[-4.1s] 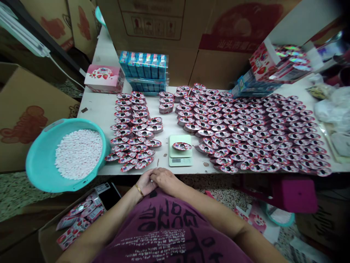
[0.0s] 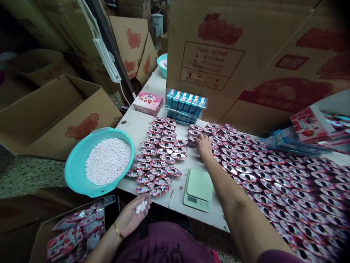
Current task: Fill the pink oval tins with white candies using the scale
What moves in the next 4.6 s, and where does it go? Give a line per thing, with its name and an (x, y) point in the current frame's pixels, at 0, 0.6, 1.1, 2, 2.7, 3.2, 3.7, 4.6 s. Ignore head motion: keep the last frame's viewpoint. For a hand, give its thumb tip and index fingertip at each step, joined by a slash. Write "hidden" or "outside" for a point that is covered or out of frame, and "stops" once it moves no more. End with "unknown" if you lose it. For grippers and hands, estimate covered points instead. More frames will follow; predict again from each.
pink oval tin: (194, 140) (202, 183) (202, 183) (201, 181) (196, 200) (204, 187) (208, 190) (208, 190)
handful of white candies: (141, 207) (155, 214) (166, 219) hidden hidden hidden hidden hidden
left hand: (145, 200)/(149, 196) (177, 207)/(182, 197) (173, 220)/(179, 211) (120, 161)/(119, 159) (191, 206)/(192, 191) (194, 203)/(189, 184) (175, 205)/(179, 211) (175, 208)/(178, 213)
right hand: (199, 143)/(197, 143) (186, 204)/(181, 195) (175, 220)/(171, 217) (203, 180)/(203, 171) (210, 186)/(200, 188) (205, 195)/(206, 194) unknown

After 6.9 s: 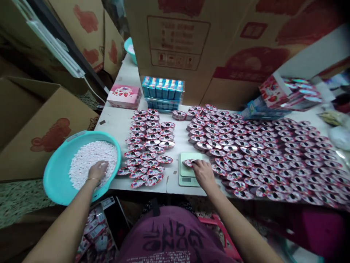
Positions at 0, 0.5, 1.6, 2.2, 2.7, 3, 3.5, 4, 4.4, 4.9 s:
pink oval tin: (190, 163) (195, 165) (195, 165) (193, 164) (195, 164) (195, 164) (192, 162) (167, 117) stops
pink oval tin: (179, 115) (179, 115) (179, 115) (179, 115) (179, 115) (179, 115) (179, 115) (179, 115) (176, 114) (190, 161)
handful of white candies: hidden hidden (179, 178) (175, 180) (167, 198) (168, 200) (165, 196) (141, 202) (138, 201) (160, 182)
right hand: (194, 169)/(193, 166) (164, 206)/(160, 201) (181, 184)/(179, 183) (199, 167)/(194, 164) (174, 202)/(173, 199) (173, 204)/(173, 200) (195, 167)/(193, 158) (171, 118)/(170, 113) (178, 113)/(177, 111) (196, 163)/(193, 155)

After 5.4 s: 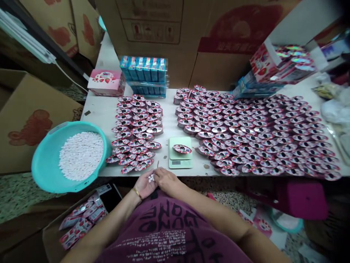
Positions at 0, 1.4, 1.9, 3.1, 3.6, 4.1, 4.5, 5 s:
pink oval tin: (182, 149) (170, 160) (169, 161) (182, 149) (180, 148) (156, 138) stops
pink oval tin: (192, 129) (192, 129) (192, 129) (192, 129) (192, 129) (192, 129) (190, 129) (177, 149)
handful of white candies: (151, 178) hidden hidden (148, 177) (140, 176) (132, 181) (139, 174) (154, 166)
left hand: (155, 170)/(160, 167) (167, 160)/(166, 164) (166, 161)/(166, 163) (151, 172)/(153, 169) (143, 171)/(146, 166) (134, 174)/(137, 170) (141, 168)/(144, 165) (154, 162)/(159, 157)
right hand: (156, 181)/(154, 179) (177, 150)/(171, 151) (181, 147)/(175, 153) (190, 152)/(190, 144) (181, 151)/(181, 142) (158, 138)/(156, 133) (191, 131)/(193, 129) (182, 152)/(180, 152)

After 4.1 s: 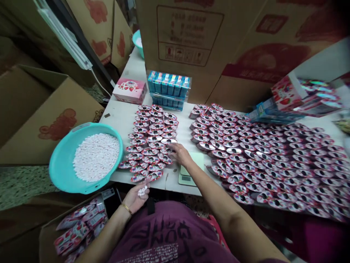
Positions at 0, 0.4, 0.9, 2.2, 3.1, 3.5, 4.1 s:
pink oval tin: (206, 146) (205, 145) (192, 166) (196, 168) (187, 127) (177, 112) (174, 112)
pink oval tin: (201, 139) (201, 139) (201, 139) (201, 139) hidden hidden (197, 148)
handful of white candies: (143, 192) (152, 185) (169, 181) (169, 192) (145, 191) (132, 197) (156, 183)
left hand: (147, 185)/(150, 180) (155, 179)/(158, 177) (170, 176)/(175, 171) (171, 187)/(175, 186) (148, 179)/(150, 182) (137, 186)/(135, 187) (159, 177)/(162, 174)
right hand: (174, 151)/(172, 145) (207, 148)/(208, 146) (198, 170)/(195, 169) (180, 191)/(177, 189) (190, 130)/(190, 124) (181, 113)/(179, 111) (201, 152)/(200, 152)

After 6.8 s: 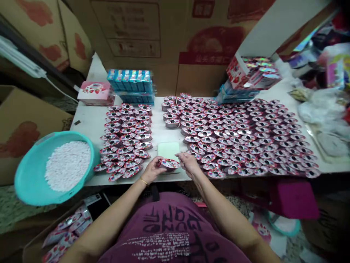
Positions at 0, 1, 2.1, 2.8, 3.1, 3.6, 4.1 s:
pink oval tin: (169, 164) (168, 156) (157, 114) (154, 115) stops
pink oval tin: (172, 123) (172, 123) hidden hidden (170, 124) (165, 153) (169, 152)
handful of white candies: hidden hidden (129, 195) (127, 195) (134, 179) (145, 172) (145, 184)
left hand: (167, 170)/(165, 160) (143, 183)/(145, 182) (131, 183)/(131, 187) (127, 185)/(127, 189) (134, 173)/(136, 172) (146, 166)/(149, 162) (145, 177)/(148, 175)
right hand: (178, 154)/(176, 157) (141, 193)/(139, 195) (160, 116)/(160, 110) (156, 114)/(155, 112) (173, 126)/(174, 125) (170, 158)/(168, 157) (151, 181)/(148, 181)

